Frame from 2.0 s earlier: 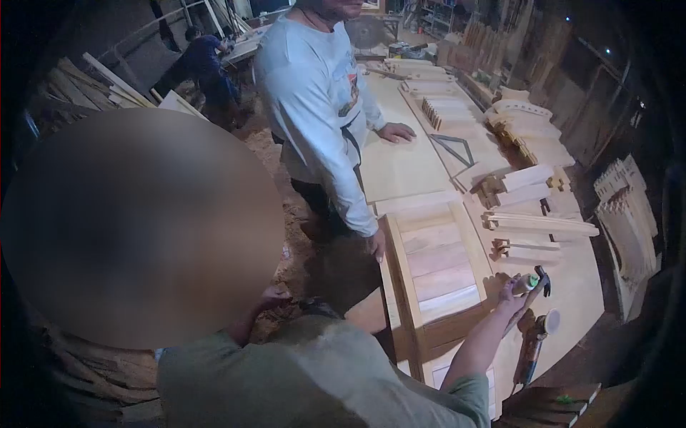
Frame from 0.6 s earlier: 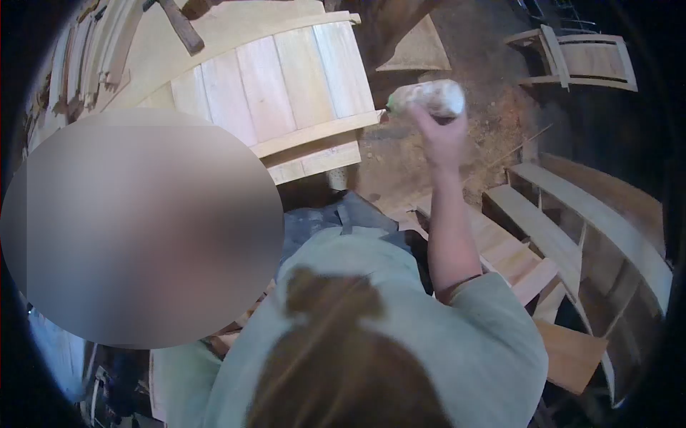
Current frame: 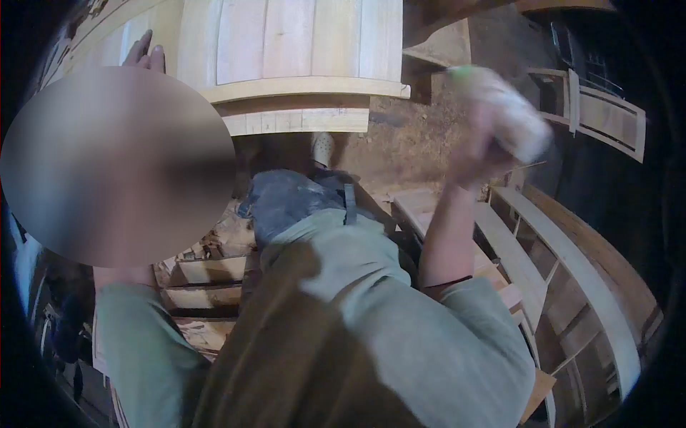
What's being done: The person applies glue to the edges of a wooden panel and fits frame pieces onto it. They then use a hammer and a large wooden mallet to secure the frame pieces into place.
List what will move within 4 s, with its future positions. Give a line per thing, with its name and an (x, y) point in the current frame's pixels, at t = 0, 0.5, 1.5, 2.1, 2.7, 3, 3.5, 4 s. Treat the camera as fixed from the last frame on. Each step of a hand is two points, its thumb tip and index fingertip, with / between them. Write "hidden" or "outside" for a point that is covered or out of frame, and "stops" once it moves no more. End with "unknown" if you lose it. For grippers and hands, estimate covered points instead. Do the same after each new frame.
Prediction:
glue bottle with green cap: (504, 110) (460, 93) (503, 101) (461, 96) (454, 89) (451, 89) stops
left hand: (156, 47)/(155, 59) (157, 47)/(156, 58) (153, 45)/(145, 30) (155, 50)/(152, 41) (154, 47)/(153, 51) (155, 47)/(155, 46) (156, 46)/(150, 31) (157, 47)/(151, 35)
right hand: (466, 96)/(498, 92) (439, 91)/(462, 80) (467, 97)/(500, 87) (435, 98)/(467, 81) (437, 83)/(457, 75) (435, 83)/(458, 76) (444, 80)/(451, 74) (452, 85)/(446, 83)

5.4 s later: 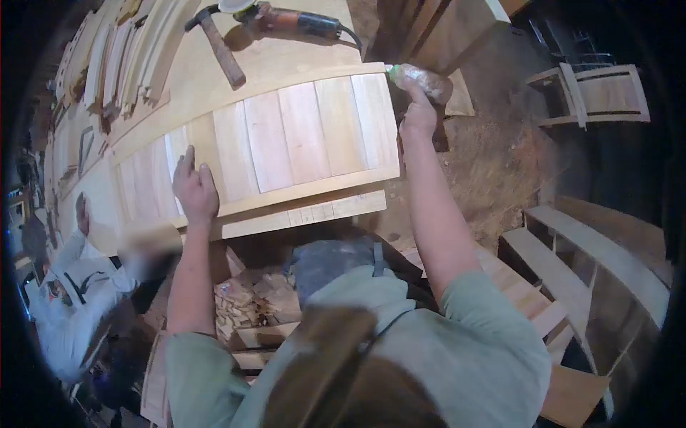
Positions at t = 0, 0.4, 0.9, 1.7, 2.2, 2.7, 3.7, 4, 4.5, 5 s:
glue bottle with green cap: (422, 82) (412, 56) (412, 49) (431, 93) (437, 101) (439, 106) (434, 200) (432, 200) (448, 193) (413, 160)
slatted wooden panel: (233, 152) (233, 152) (239, 143) (267, 164) (262, 170) (261, 166) (258, 172) (272, 158) (232, 168) (227, 172)
left hand: (202, 165)/(199, 161) (201, 165)/(198, 161) (336, 64)/(327, 64) (356, 93)/(339, 111) (358, 97)/(339, 109) (355, 96)/(336, 106) (347, 130)/(330, 108) (297, 225)/(285, 206) (231, 241)/(223, 235) (205, 242)/(201, 236)
right hand: (404, 78)/(407, 76) (393, 61)/(405, 57) (390, 58)/(409, 46) (413, 100)/(424, 93) (426, 97)/(438, 91) (440, 103)/(432, 100) (434, 201)/(432, 193) (433, 200)/(428, 195) (459, 193)/(443, 183) (427, 146)/(403, 144)

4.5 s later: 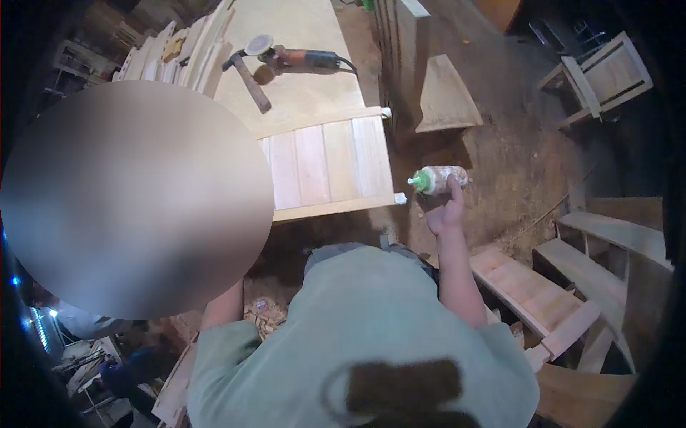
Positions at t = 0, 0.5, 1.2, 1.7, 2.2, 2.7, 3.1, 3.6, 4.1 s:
glue bottle with green cap: (441, 180) (397, 150) (483, 110) (496, 166) (456, 103) (440, 72) (430, 73) (441, 69) (420, 64)
slatted wooden panel: (263, 177) (243, 183) (271, 160) (264, 123) (258, 100) (266, 94) stops
left hand: (257, 232)/(250, 225) (235, 231)/(232, 225) (205, 211)/(204, 197) (222, 109)/(208, 108) (221, 71)/(220, 69) (224, 61)/(220, 61) stops
right hand: (449, 177)/(436, 173) (405, 135)/(388, 138) (510, 111)/(484, 93) (509, 176)/(499, 158) (438, 109)/(447, 100) (420, 71)/(434, 66) (420, 74)/(431, 67) (424, 67)/(436, 57) (404, 55)/(418, 50)

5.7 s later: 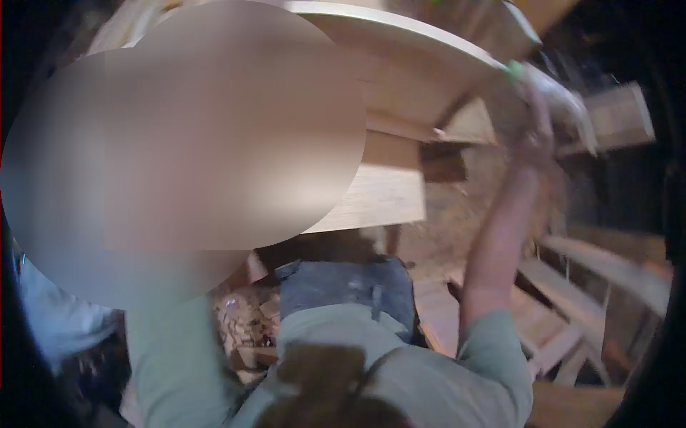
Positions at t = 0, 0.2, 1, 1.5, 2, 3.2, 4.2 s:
glue bottle with green cap: (549, 96) (545, 98) (533, 95) (540, 100) (538, 119) (474, 157) (484, 198)
slatted wooden panel: (381, 75) (375, 75) (311, 66) (303, 63) (281, 70) (298, 71) (285, 86)
left hand: (271, 5)/(266, 8) (267, 8)/(268, 4) (285, 6)/(262, 4) (275, 6)/(260, 1) (268, 5)/(257, 9) outside (298, 3)/(287, 14)
right hand: (545, 99)/(537, 78) (534, 91)/(535, 80) (523, 85)/(531, 78) (537, 95)/(531, 81) (527, 117)/(529, 107) (458, 150)/(474, 147) (476, 194)/(479, 187)

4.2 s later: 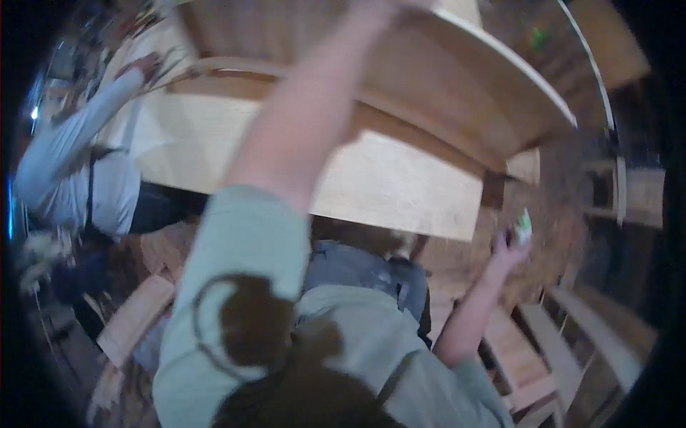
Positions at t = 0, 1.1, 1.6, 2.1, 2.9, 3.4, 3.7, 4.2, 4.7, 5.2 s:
glue bottle with green cap: (521, 231) (451, 63) (431, 61) stops
slatted wooden panel: (381, 75) (316, 157) (313, 150) (284, 146) stops
wooden frame piece with mortises: hidden hidden (119, 71) (119, 71) (119, 71) (119, 71) (122, 67) (113, 61) (114, 54) (107, 82)
left hand: (428, 8)/(410, 12) (330, 222)/(328, 220) (332, 223)/(333, 222) (225, 178)/(223, 173) (136, 83)/(147, 80) (130, 92)/(129, 94) (117, 100)/(117, 103) (115, 74)/(117, 76) (130, 75)/(129, 79) (107, 138)/(107, 134)
right hand: (516, 226)/(519, 220) (423, 69)/(430, 62) (407, 78)/(410, 66) (300, 162)/(304, 170) (194, 93)/(198, 85) (196, 98)/(206, 84) (202, 101)/(212, 88) (200, 102)/(212, 88) (196, 98)/(205, 85) (188, 87)/(215, 69)

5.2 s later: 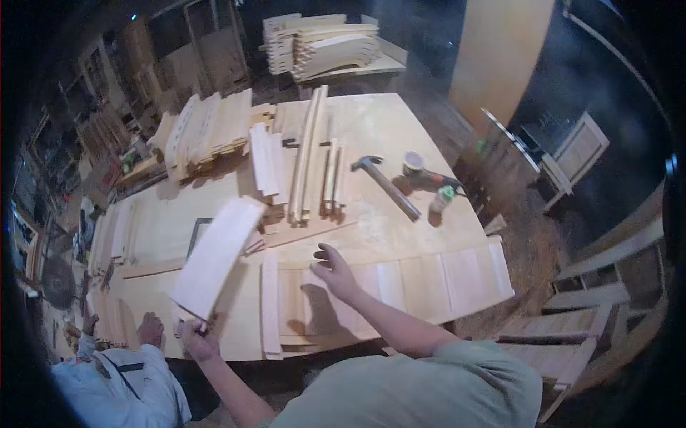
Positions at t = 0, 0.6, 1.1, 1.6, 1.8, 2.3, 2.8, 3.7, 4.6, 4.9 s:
wooden frame piece with mortises: (220, 257) (540, 315) (531, 339) (534, 331) (540, 326) (540, 329) (554, 327) (540, 315) (544, 297) (531, 323)
left hand: (193, 322)/(189, 317) (474, 385)/(479, 372) (446, 331)/(443, 347) (426, 317)/(430, 333) (430, 321)/(434, 337) (497, 303)/(495, 308) (499, 322)/(505, 331) (567, 318)/(556, 302) (535, 392)/(528, 384) (534, 255)/(525, 252)
right hand: (314, 264)/(321, 245) (524, 298)/(511, 285) (529, 333)/(516, 325) (539, 335)/(532, 323) (547, 335)/(538, 326) (545, 327)/(539, 326) (569, 330)/(563, 310) (551, 297)/(536, 295) (555, 285)/(541, 280) (536, 296)/(520, 289)

